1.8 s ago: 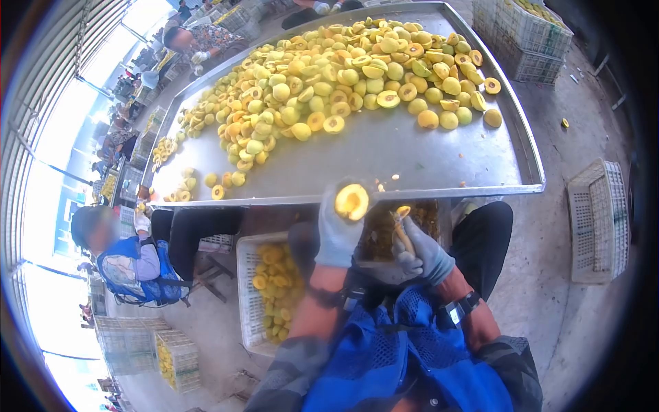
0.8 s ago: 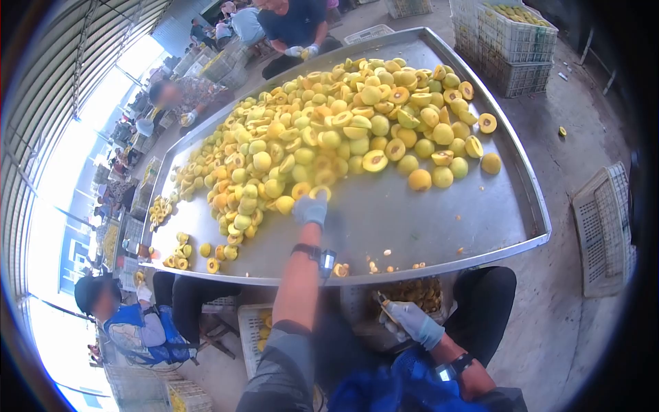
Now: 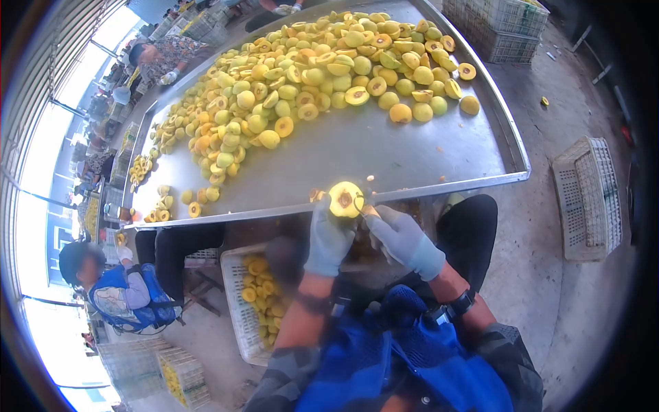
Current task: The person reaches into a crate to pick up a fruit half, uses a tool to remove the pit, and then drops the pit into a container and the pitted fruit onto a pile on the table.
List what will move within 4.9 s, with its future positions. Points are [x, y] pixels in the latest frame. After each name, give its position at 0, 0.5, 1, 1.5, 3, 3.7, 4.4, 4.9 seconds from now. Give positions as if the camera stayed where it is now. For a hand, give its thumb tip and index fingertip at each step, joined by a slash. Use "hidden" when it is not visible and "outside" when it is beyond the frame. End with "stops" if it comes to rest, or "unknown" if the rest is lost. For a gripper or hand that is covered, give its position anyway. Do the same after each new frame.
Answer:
wooden-handled pitting knife: [370, 212] [370, 212] [369, 220] [381, 217] [361, 222] [361, 228] [373, 241] [383, 242]
yellow peach half: [346, 199] [355, 208] [351, 212] [352, 218] [352, 210] [355, 213] [362, 215] [272, 245]
left hand: [335, 195]/[351, 184] [352, 198]/[352, 188] [341, 198]/[351, 185] [359, 208]/[350, 192] [328, 197]/[353, 190] [333, 199]/[362, 195] [349, 193]/[371, 189] [272, 232]/[262, 226]
right hand: [370, 217]/[365, 224] [369, 216]/[365, 228] [374, 217]/[364, 237] [383, 213]/[371, 234] [359, 225]/[354, 236] [364, 228]/[366, 257] [383, 227]/[377, 256] [387, 226]/[385, 257]

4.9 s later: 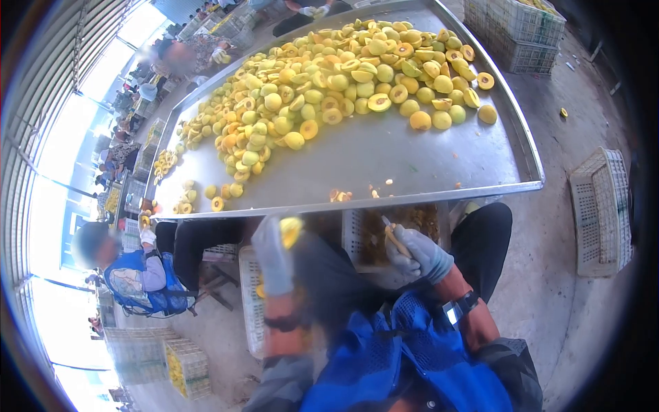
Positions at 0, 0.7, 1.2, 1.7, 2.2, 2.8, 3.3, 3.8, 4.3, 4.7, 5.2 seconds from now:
wooden-handled pitting knife: [395, 240] [385, 221] [383, 224] [373, 218] [377, 215] [374, 218] [379, 223] [377, 226] [378, 229] [376, 234] [372, 239]
yellow peach half: [295, 140] [296, 138] [295, 156] [328, 189] [357, 210] [367, 219] [359, 215] [361, 216] stops
left hand: [291, 225]/[283, 218] [297, 147]/[292, 134] [303, 157]/[290, 149] [350, 196]/[335, 176] [367, 211]/[360, 193] [377, 217]/[368, 200] [345, 206]/[361, 193] [335, 204]/[361, 193] [337, 203]/[362, 192] [342, 202]/[367, 195] [342, 202]/[366, 197]
right hand: [400, 225]/[397, 255] [385, 225]/[383, 239] [383, 225]/[381, 240] [373, 228]/[367, 228] [373, 223]/[374, 224] [371, 219]/[373, 207] [371, 231]/[372, 233] [369, 235]/[371, 236] [371, 237]/[372, 237] [368, 243]/[367, 243] [364, 247]/[368, 268]

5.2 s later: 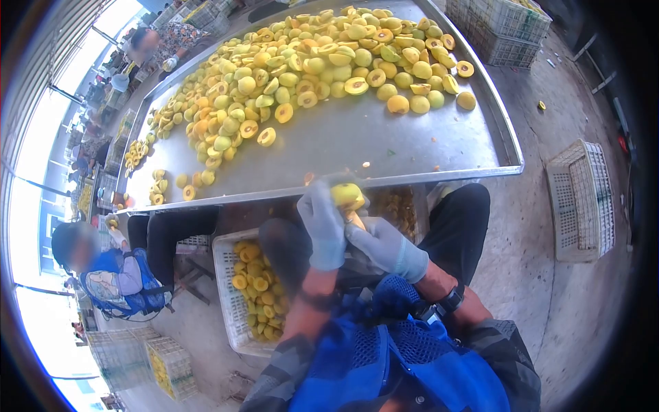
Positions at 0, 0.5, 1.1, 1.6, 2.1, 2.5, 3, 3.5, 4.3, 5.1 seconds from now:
wooden-handled pitting knife: [355, 220] [356, 228] [373, 231] [371, 225] [363, 223] [356, 198] [365, 196] [368, 197] [371, 209] [381, 228]
yellow peach half: [347, 197] [354, 204] [224, 250] hidden hidden hidden hidden hidden hidden hidden
yellow peach half: [267, 137] [267, 137] [267, 137] [267, 137] [280, 131] [314, 156] [353, 185] [365, 185] [377, 186] [383, 190]
left hand: [323, 181]/[348, 176] [333, 173]/[370, 191] [213, 238]/[221, 240] [246, 159]/[248, 165] [283, 135]/[273, 133] [313, 162]/[321, 150] [340, 174]/[348, 163] [341, 172]/[360, 162] [341, 173]/[373, 175] [368, 177]/[387, 183]
right hand: [347, 229]/[352, 250] [360, 223]/[368, 249] [375, 209]/[371, 246] [371, 207]/[362, 233] [361, 214]/[355, 233] [357, 207]/[351, 213] [364, 199]/[356, 213] [368, 201]/[357, 216] [373, 208]/[367, 234] [385, 211]/[385, 242]

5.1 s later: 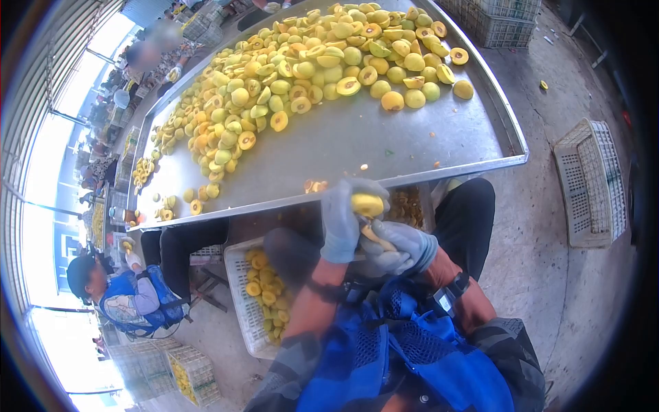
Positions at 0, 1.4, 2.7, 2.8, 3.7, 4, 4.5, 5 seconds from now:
wooden-handled pitting knife: [375, 237] [367, 226] [352, 212] [353, 212] [354, 243] [368, 226] [345, 215] [367, 211]
orange-yellow peach half: [279, 122] [279, 122] [335, 202] [336, 203] [343, 216] [310, 204] [331, 212] [252, 236]
left hand: [356, 187]/[378, 191] [275, 132]/[270, 134] [310, 191]/[335, 180] [310, 192]/[337, 181] [318, 198]/[354, 204] [317, 202]/[306, 190] [325, 207]/[325, 195] [246, 230]/[246, 222]
right hand: [378, 219]/[380, 251] [362, 227]/[369, 241] [348, 217]/[351, 226] [349, 218]/[352, 225] [352, 224]/[355, 252] [372, 210]/[368, 237] [342, 223]/[354, 220] [365, 219]/[372, 216]

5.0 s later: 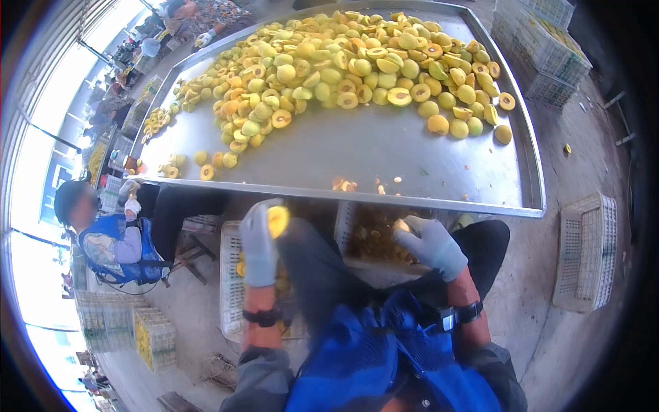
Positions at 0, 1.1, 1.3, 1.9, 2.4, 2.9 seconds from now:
wooden-handled pitting knife: [402, 226] [443, 185] [476, 148] hidden hidden hidden
heap of peach halves: [348, 69] [348, 69] [325, 69] [344, 81] [347, 86] [370, 106]
left hand: [271, 213]/[273, 204] [248, 105]/[236, 110] [250, 104]/[248, 107] [264, 83]/[264, 85] [297, 72]/[298, 74] [360, 91]/[355, 83]
right hand: [400, 233]/[403, 231] [436, 186]/[432, 195] [478, 142]/[466, 155] [465, 58]/[467, 59] [433, 53]/[436, 53] [401, 78]/[406, 72]

